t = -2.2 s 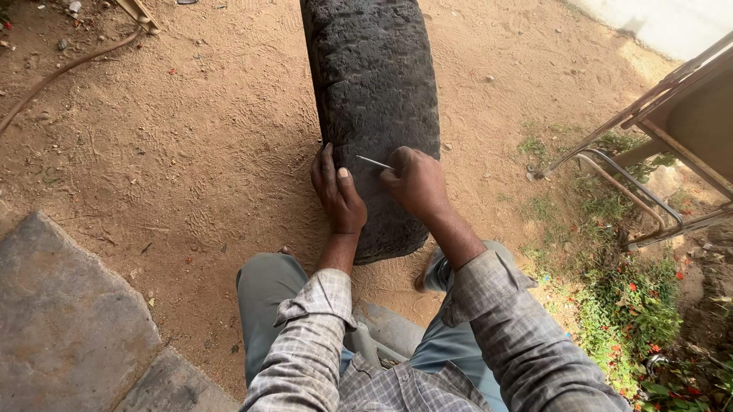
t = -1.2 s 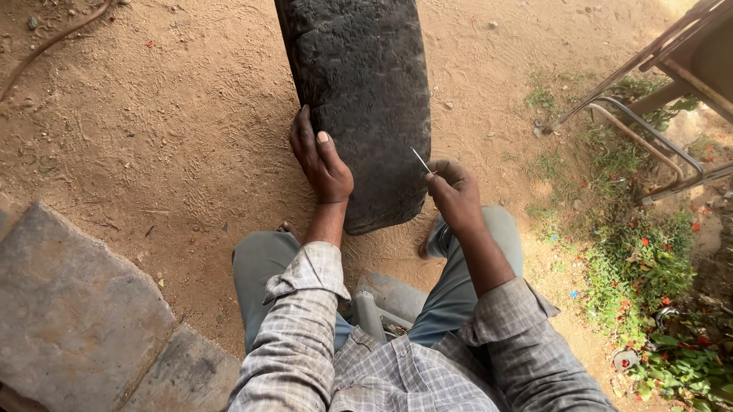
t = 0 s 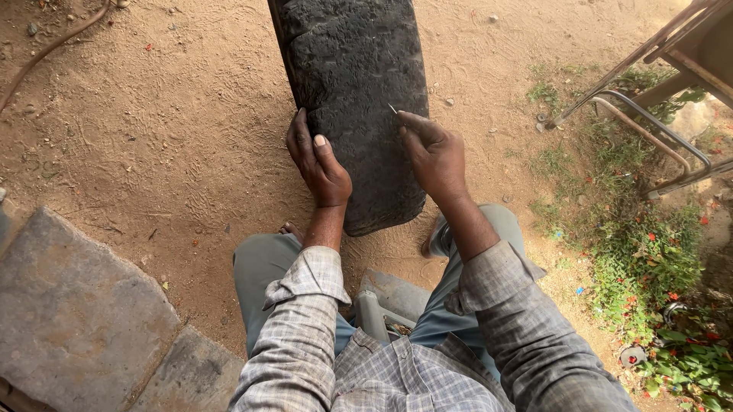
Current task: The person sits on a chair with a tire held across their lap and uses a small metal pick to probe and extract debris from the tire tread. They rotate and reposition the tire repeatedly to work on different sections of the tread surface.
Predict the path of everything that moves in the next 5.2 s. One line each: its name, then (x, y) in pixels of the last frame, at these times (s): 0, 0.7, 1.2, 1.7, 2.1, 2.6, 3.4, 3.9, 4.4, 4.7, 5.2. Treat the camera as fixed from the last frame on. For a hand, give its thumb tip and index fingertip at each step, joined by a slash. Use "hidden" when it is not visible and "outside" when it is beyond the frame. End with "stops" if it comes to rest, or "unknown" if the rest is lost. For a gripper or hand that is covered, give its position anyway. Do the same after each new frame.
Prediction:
small metal pick: (399, 116) (398, 117) (398, 116) (398, 110) (401, 106) (391, 117) (389, 115) (389, 112) (393, 110) (409, 113) (426, 144)
right hand: (404, 131)/(402, 116) (404, 130)/(401, 118) (403, 131)/(401, 119) (398, 120)/(393, 116) (399, 111)/(393, 110) (398, 128)/(393, 120) (391, 131)/(390, 117) (391, 129)/(390, 113) (392, 127)/(397, 108) (406, 133)/(411, 109) (426, 162)/(429, 145)

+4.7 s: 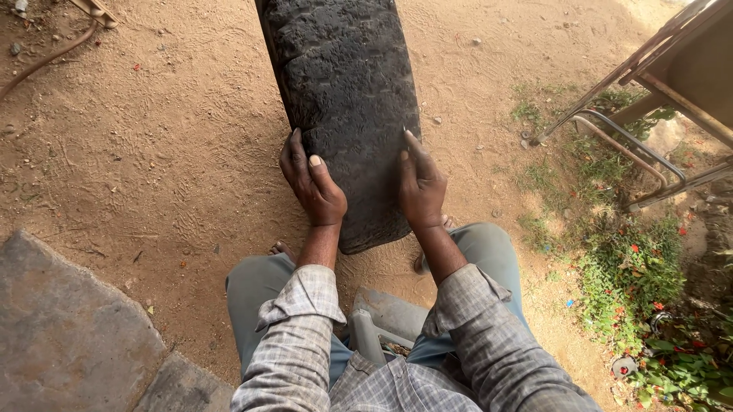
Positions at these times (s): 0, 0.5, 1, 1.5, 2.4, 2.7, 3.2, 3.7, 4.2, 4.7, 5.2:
small metal pick: (407, 136) (423, 165) (421, 166) (419, 166) (427, 157) (419, 161) (416, 154) (418, 155) (424, 150) (430, 137) (429, 140)
right hand: (403, 156)/(408, 133) (424, 183)/(426, 166) (424, 183)/(425, 166) (421, 180)/(421, 165) (427, 163)/(423, 158) (419, 170)/(418, 163) (413, 165)/(414, 154) (421, 164)/(417, 155) (429, 158)/(423, 151) (431, 144)/(422, 145) (435, 146)/(426, 144)

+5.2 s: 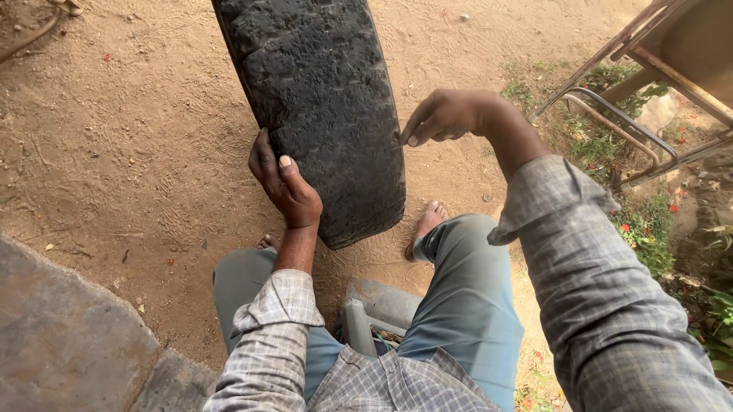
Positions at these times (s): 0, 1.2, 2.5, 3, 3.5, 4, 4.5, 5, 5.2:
worn black tire: (320, 97) (322, 107) (317, 112) (318, 110) (317, 109) stops
small metal pick: (405, 138) (398, 155) (399, 160) (403, 150) (399, 152) stops
right hand: (411, 145)/(403, 142) (401, 164)/(405, 165) (399, 175)/(401, 159) (409, 154)/(397, 149) (398, 163)/(397, 150) (404, 161)/(398, 151) (408, 157)/(401, 148) (400, 161)/(397, 151) (396, 162)/(395, 150)

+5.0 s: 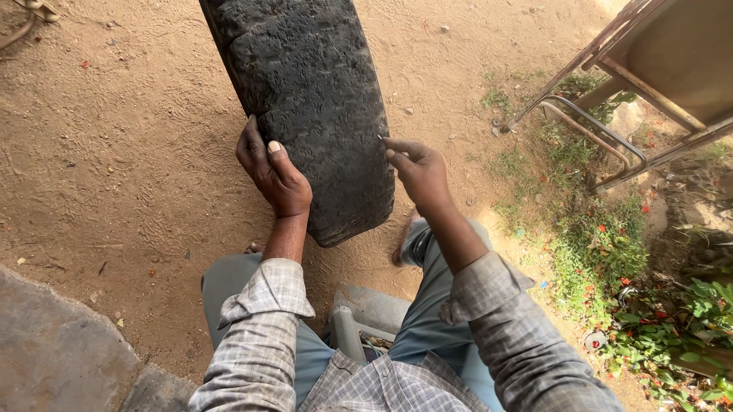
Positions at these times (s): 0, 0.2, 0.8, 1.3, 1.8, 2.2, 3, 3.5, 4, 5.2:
small metal pick: (387, 143) (384, 143) (384, 143) (385, 143) (385, 144) (393, 150) (334, 179) (332, 180) (323, 168) (340, 176)
left hand: (272, 145)/(251, 118) (272, 144)/(250, 117) (271, 145)/(250, 117) (270, 144)/(248, 118) (273, 144)/(251, 117) (273, 144)/(251, 117) (275, 141)/(255, 114) (276, 145)/(257, 119) (266, 136)/(247, 110) (299, 71)/(243, 35)
right hand: (388, 154)/(385, 144) (384, 154)/(383, 144) (387, 154)/(384, 143) (389, 153)/(384, 142) (389, 154)/(386, 144) (396, 158)/(394, 153) (344, 192)/(339, 179) (339, 190)/(336, 179) (334, 177)/(323, 167) (347, 188)/(342, 167)

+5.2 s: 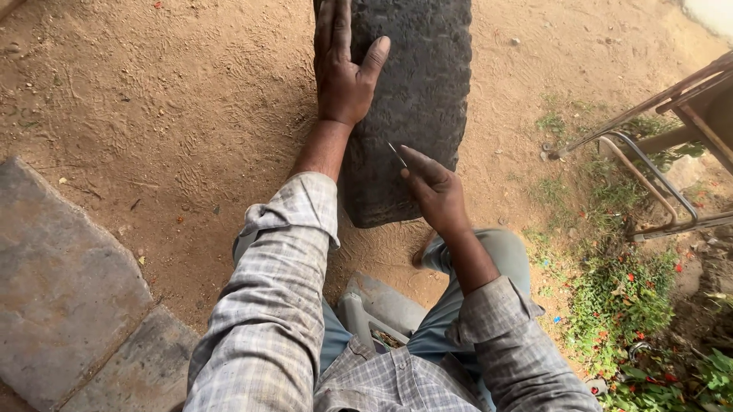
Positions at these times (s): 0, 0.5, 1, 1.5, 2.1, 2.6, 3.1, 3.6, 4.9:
worn black tire: (396, 78) (391, 80) (391, 77) (389, 57) (391, 69) (396, 67) stops
small metal pick: (399, 157) (392, 146) (390, 144) (380, 139) (385, 142) (387, 139) (385, 139) (385, 140) (387, 156)
left hand: (388, 43)/outside (379, 31)/outside (378, 34)/outside (369, 30)/outside (371, 42)/outside (393, 34)/outside (389, 35)/outside (386, 34)/outside (379, 31)/outside
right hand: (403, 171)/(403, 148) (398, 161)/(394, 145) (397, 154)/(391, 144) (386, 158)/(384, 140) (390, 153)/(383, 140) (391, 155)/(388, 140) (386, 158)/(385, 141) (384, 157)/(387, 143) (389, 170)/(392, 169)

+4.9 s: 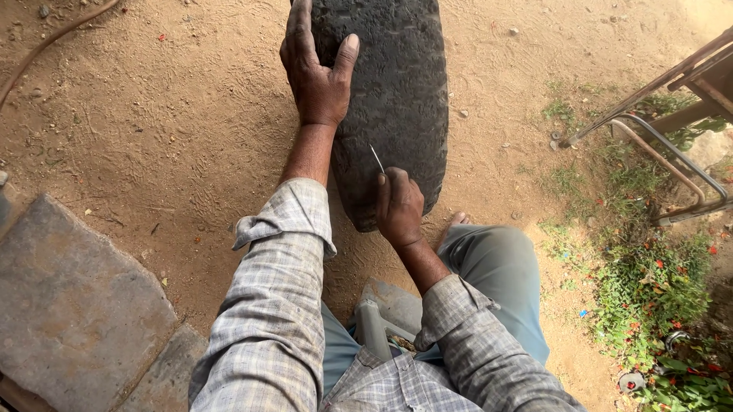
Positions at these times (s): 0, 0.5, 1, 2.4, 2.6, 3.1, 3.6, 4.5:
worn black tire: (377, 80) (378, 83) (383, 83) (383, 81) (386, 85) (391, 102) (397, 108) (399, 109)
small metal pick: (379, 164) (467, 164) (393, 170) (396, 193) (400, 199) (405, 209) (399, 205) (395, 203)
left hand: (355, 41)/(305, 1) (351, 38)/(301, 0) (368, 44)/(316, 5) (397, 227)/(346, 182) (401, 233)/(346, 184) (404, 237)/(356, 178) stops
right hand: (382, 178)/(385, 176) (462, 174)/(458, 178) (401, 186)/(402, 175) (394, 195)/(392, 187) (398, 203)/(394, 195) (405, 213)/(398, 201) (404, 209)/(399, 200) (399, 205)/(396, 198)

